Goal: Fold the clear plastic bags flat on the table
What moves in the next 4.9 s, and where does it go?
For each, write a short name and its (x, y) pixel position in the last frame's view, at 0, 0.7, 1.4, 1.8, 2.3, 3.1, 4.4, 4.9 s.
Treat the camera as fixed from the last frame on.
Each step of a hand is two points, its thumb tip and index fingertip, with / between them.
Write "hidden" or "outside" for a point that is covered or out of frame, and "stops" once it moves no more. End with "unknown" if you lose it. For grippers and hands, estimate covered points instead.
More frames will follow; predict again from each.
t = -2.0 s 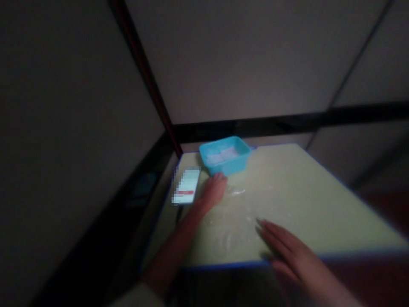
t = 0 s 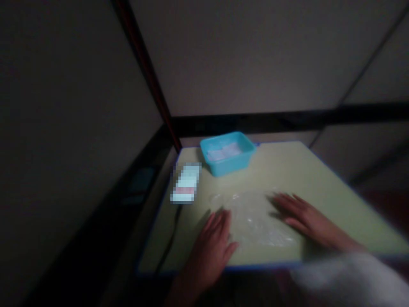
clear plastic glove-shaped bag: (253, 218) (247, 223) (248, 217) (248, 218) (247, 218) (246, 217) (246, 206) (245, 201)
left hand: (235, 243)/(234, 213) (230, 214)/(234, 195) (230, 219)/(239, 204) (246, 206)/(251, 208) (246, 208)/(252, 209) (233, 209)/(242, 209) (239, 237)/(248, 227) (238, 208)/(239, 217)
right hand: (284, 222)/(273, 201) (281, 282)/(261, 247) (285, 267)/(267, 244) (269, 194)/(265, 205) (264, 201)/(262, 213) (278, 262)/(259, 248) (280, 231)/(267, 224) (271, 208)/(269, 215)

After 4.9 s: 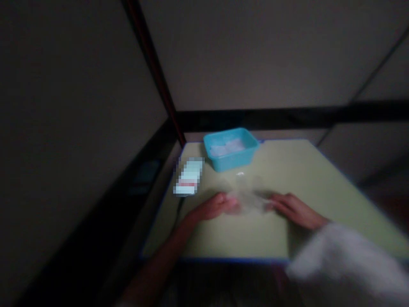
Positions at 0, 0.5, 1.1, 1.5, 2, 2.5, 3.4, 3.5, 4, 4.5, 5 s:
left hand: (239, 204)/(239, 212) (235, 192)/(236, 197) (234, 198)/(231, 184) (230, 191)/(228, 175) (246, 231)/(242, 202) (244, 234)/(247, 207) (250, 205)/(247, 188) (249, 204)/(246, 188) (248, 206)/(243, 187) (231, 229)/(236, 213) (228, 219)/(234, 214)
right hand: (272, 205)/(269, 212) (263, 194)/(269, 203) (266, 200)/(265, 185) (266, 195)/(265, 184) (260, 231)/(256, 201) (261, 232)/(258, 202) (250, 211)/(246, 189) (249, 208)/(246, 187) (255, 209)/(252, 188) (276, 222)/(270, 223) (279, 221)/(270, 216)

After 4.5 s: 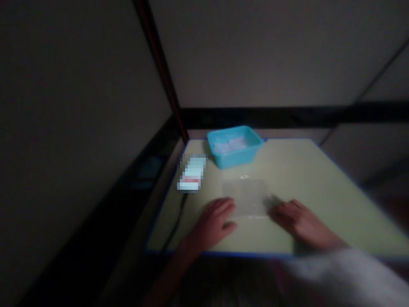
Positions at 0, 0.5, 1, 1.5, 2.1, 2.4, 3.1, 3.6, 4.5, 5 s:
clear plastic glove-shaped bag: (247, 197) (250, 197) (267, 229) (247, 216) (255, 209) (253, 211) (251, 209) stops
left hand: (233, 224)/(238, 209) (230, 214)/(236, 211) (230, 220)/(232, 225) (228, 196)/(227, 201) (235, 180)/(237, 180) (226, 198)/(231, 195) (226, 201)/(233, 192) (226, 201)/(232, 192) (229, 225)/(238, 203) (231, 223)/(240, 207)
right hand: (278, 218)/(271, 219) (281, 218)/(272, 213) (307, 225)/(304, 233) (269, 199)/(276, 205) (280, 217)/(290, 225) (284, 210)/(284, 212) unknown

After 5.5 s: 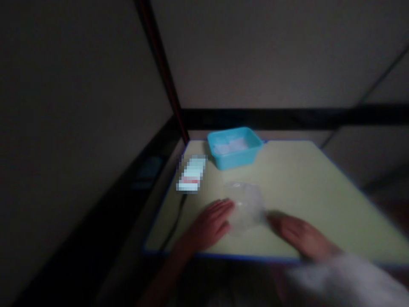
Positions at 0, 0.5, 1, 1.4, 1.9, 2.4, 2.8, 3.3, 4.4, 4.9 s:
clear plastic glove-shaped bag: (245, 207) (243, 208) (240, 201) (241, 195) (243, 194) (241, 194) (241, 194) (242, 194) (245, 194) (242, 193)
left hand: (228, 226)/(238, 208) (226, 222)/(232, 202) (217, 208)/(220, 192) (215, 206)/(219, 190) (222, 202)/(219, 183) (221, 201)/(219, 183) (221, 202)/(220, 184) (221, 202)/(220, 185) (261, 204)/(246, 183) (242, 202)/(232, 184)
right hand: (281, 234)/(267, 229) (271, 219)/(261, 216) (269, 213)/(261, 211) (264, 199)/(269, 206) (261, 192)/(261, 189) (260, 189)/(259, 187) (256, 199)/(251, 183) (260, 200)/(253, 186) (254, 204)/(250, 186) (253, 205)/(247, 187)

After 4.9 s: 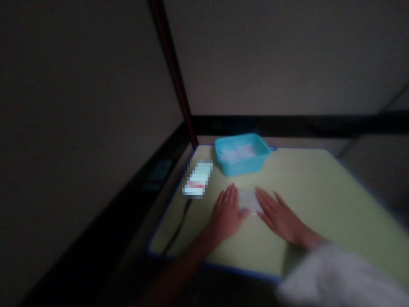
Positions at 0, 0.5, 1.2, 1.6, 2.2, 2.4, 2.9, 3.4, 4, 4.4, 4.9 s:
clear plastic glove-shaped bag: (248, 201) (246, 202) (246, 206) (244, 206) (244, 205) (244, 206) (243, 206) (244, 206) (247, 208) (246, 209) (242, 209)
left hand: (248, 211)/(238, 191) (235, 219)/(232, 193) (256, 245)/(262, 221) (257, 247)/(261, 221) (257, 252)/(262, 222) (255, 253)/(261, 222) (253, 253)/(261, 223) (249, 241)/(254, 214) (228, 220)/(228, 198) (226, 226)/(227, 205) (228, 230)/(231, 210)
right hand: (260, 215)/(254, 196) (265, 203)/(259, 193) (284, 223)/(274, 216) (278, 233)/(268, 224) (275, 235)/(266, 222) (275, 234)/(266, 222) (274, 236)/(264, 218) (273, 236)/(264, 219) (279, 231)/(269, 219) (274, 243)/(263, 232) (269, 244)/(260, 230)

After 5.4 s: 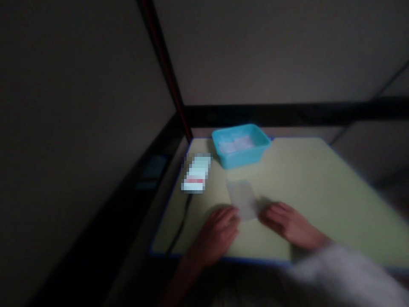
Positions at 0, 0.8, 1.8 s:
left hand: (236, 229)/(243, 223) (237, 230)/(243, 220) (235, 213)/(238, 215)
right hand: (264, 221)/(261, 223) (262, 220)/(255, 218) (257, 205)/(257, 208)

